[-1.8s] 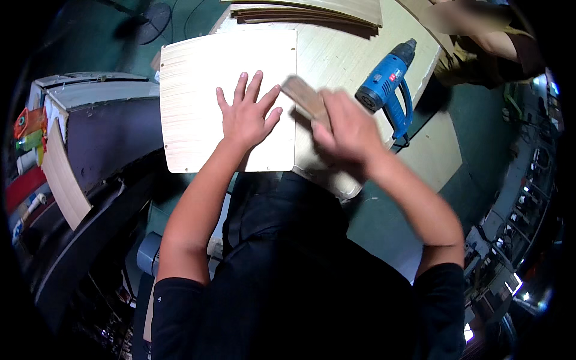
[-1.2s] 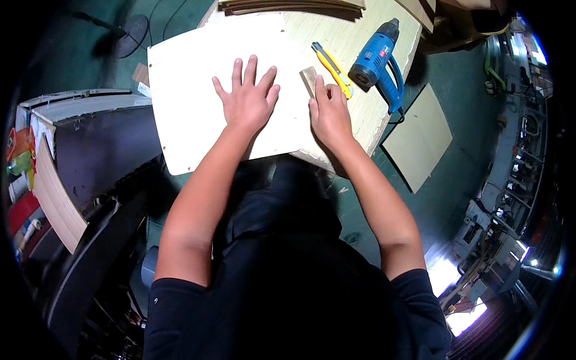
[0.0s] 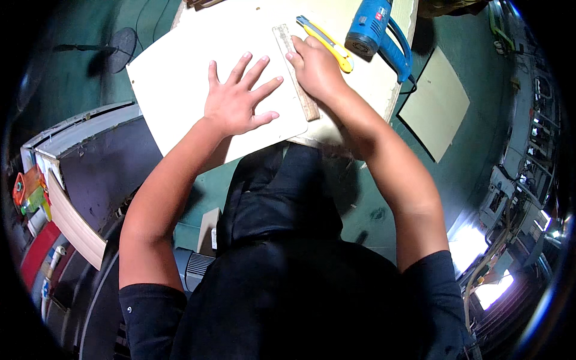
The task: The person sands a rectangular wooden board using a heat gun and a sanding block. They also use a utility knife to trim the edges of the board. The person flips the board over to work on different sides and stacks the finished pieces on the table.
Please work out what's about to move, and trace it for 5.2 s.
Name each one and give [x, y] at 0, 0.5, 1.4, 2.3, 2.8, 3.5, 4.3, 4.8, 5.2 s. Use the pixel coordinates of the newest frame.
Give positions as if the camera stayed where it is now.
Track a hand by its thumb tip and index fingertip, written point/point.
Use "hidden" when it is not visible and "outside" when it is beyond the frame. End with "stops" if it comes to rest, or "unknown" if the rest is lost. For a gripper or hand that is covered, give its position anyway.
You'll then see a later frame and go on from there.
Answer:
pale rectangular wooden board: [216, 81] [214, 84] [213, 84] [215, 87] [216, 88] [214, 87] [210, 93] [213, 85] [214, 88]
wooden sanding block: [296, 74] [315, 121] [303, 142] [320, 119] [315, 130] [300, 71] [284, 38] stops
right hand: [289, 55]/[293, 40] [318, 116]/[321, 101] [318, 133]/[322, 132] [318, 106]/[319, 96] [328, 116]/[331, 113] [291, 43]/[293, 33] [283, 25]/[278, 17] [381, 57]/[392, 37] [376, 52]/[385, 34]

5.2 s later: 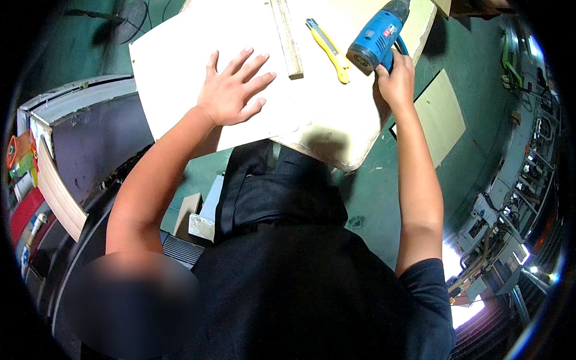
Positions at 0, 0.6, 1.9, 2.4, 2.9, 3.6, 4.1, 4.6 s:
blue heat gun: [379, 38] [374, 35] [362, 194] [368, 173] [365, 160] [367, 156] [385, 156] [446, 77]
left hand: [259, 97]/[271, 73] [257, 97]/[268, 72] [257, 78]/[274, 65] [252, 74]/[272, 66] [235, 67]/[262, 64] [237, 68]/[259, 63] [233, 71]/[257, 65] [225, 85]/[252, 72]
right hand: [379, 66]/[393, 50] [377, 64]/[391, 45] [348, 217]/[353, 208] [366, 199]/[362, 194] [370, 186]/[363, 183] [374, 180]/[367, 177] [393, 184]/[384, 184] [424, 91]/[420, 91]

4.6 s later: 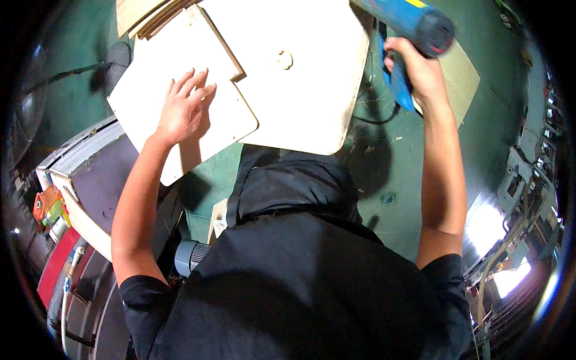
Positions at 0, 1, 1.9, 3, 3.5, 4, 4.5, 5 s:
pale rectangular wooden board: [180, 94] [177, 98] [179, 108] hidden [179, 105] stops
wooden sanding block: [219, 43] [219, 51] [261, 106] [268, 136] [271, 133] [270, 127] [271, 129] [262, 138]
blue heat gun: [405, 16] [330, 26] stops
left hand: [192, 105]/[212, 86] [205, 109]/[216, 86] [227, 92]/[231, 74] unknown
right hand: [387, 42]/[386, 44] [218, 35]/[218, 19] [263, 97]/[271, 73] [272, 134]/[296, 118] [278, 135]/[293, 110] [280, 123]/[277, 97] [275, 131]/[292, 104] [261, 143]/[293, 131]

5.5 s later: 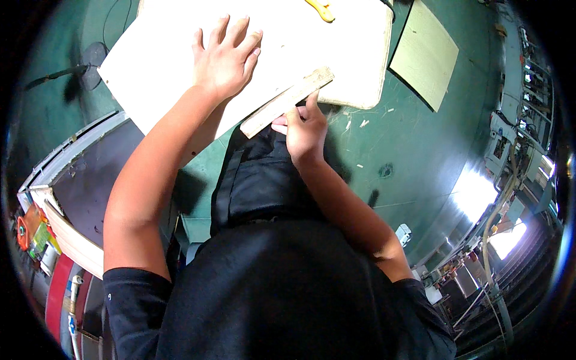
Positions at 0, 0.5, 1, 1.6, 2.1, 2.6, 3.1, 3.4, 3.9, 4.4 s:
pale rectangular wooden board: [193, 65] [195, 63] [196, 60] [194, 64] [194, 61] [195, 63] [193, 71] [195, 76] [202, 82] [203, 81]
wooden sanding block: [286, 102] [308, 85] [308, 84] [319, 7] stops
yellow utility knife: [320, 9] [320, 9] [320, 9] [320, 9] [320, 9] outside [325, 39] [317, 54] [309, 23] [311, 41]
left hand: [255, 50]/[258, 32] [255, 48]/[258, 31] [254, 48]/[257, 31] [254, 54]/[258, 37] [246, 62]/[249, 43] [245, 63]/[249, 43] [256, 85]/[265, 63] [254, 92]/[265, 73] [295, 114]/[286, 84] [297, 116]/[288, 91]
right hand: [289, 107]/[308, 93] [310, 88]/[328, 68] [311, 84]/[339, 62] [323, 13]/outside outside outside [352, 64]/[342, 59] [338, 78]/[339, 64] [338, 44]/[320, 22] [338, 58]/[326, 41]

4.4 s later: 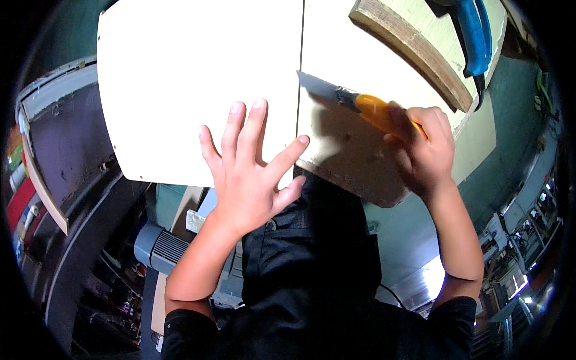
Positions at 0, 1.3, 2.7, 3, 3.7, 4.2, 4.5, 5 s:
pale rectangular wooden board: [198, 83] [200, 81] [202, 82] [199, 78] [235, 63] [245, 79] [241, 76] [242, 75]
yellow utility knife: [367, 106] [342, 123] [344, 90] [370, 67] [349, 183] [312, 178] [329, 166] [386, 174]
left hand: [297, 179]/[301, 144] [292, 191]/[302, 162] [294, 191]/[294, 154] [255, 188]/[281, 145] [297, 145]/[307, 91] [280, 133]/[305, 94] [279, 137]/[305, 96] [279, 138]/[304, 98]
right hand: [387, 133]/[385, 106] [359, 141]/[380, 137] [375, 124]/[375, 92] [391, 109]/[378, 76] [342, 219]/[358, 194] [301, 209]/[318, 188] [306, 202]/[331, 180] [353, 200]/[386, 182]

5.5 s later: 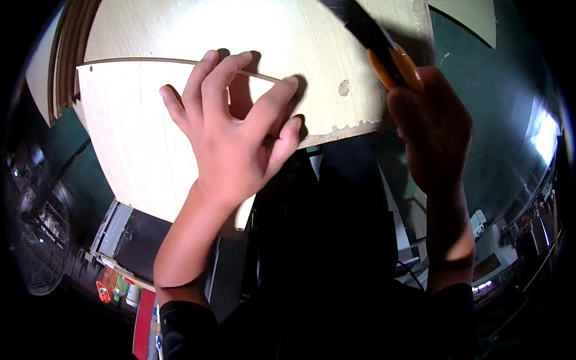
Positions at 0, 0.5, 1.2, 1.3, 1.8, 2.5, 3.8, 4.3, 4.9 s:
pale rectangular wooden board: [184, 139] [158, 140] [190, 117] [193, 104] [182, 114] [184, 114] [177, 136] stops
yellow utility knife: [387, 59] [388, 45] outside stops
left hand: [288, 122]/[284, 92] [295, 110]/[294, 95] [239, 227]/[228, 224] [252, 219]/[240, 211] [233, 208]/[233, 194] [190, 193]/[194, 177] [172, 192]/[162, 183] [180, 197]/[172, 191] [191, 194]/[195, 186]
right hand: [396, 99]/[391, 80] [402, 69]/[390, 44] [301, 64]/[283, 27] [306, 56]/[289, 25] [326, 27]/[314, 10] [337, 25]/[336, 26] [311, 80]/[311, 49] [315, 71]/[312, 51] [291, 59]/[316, 55]

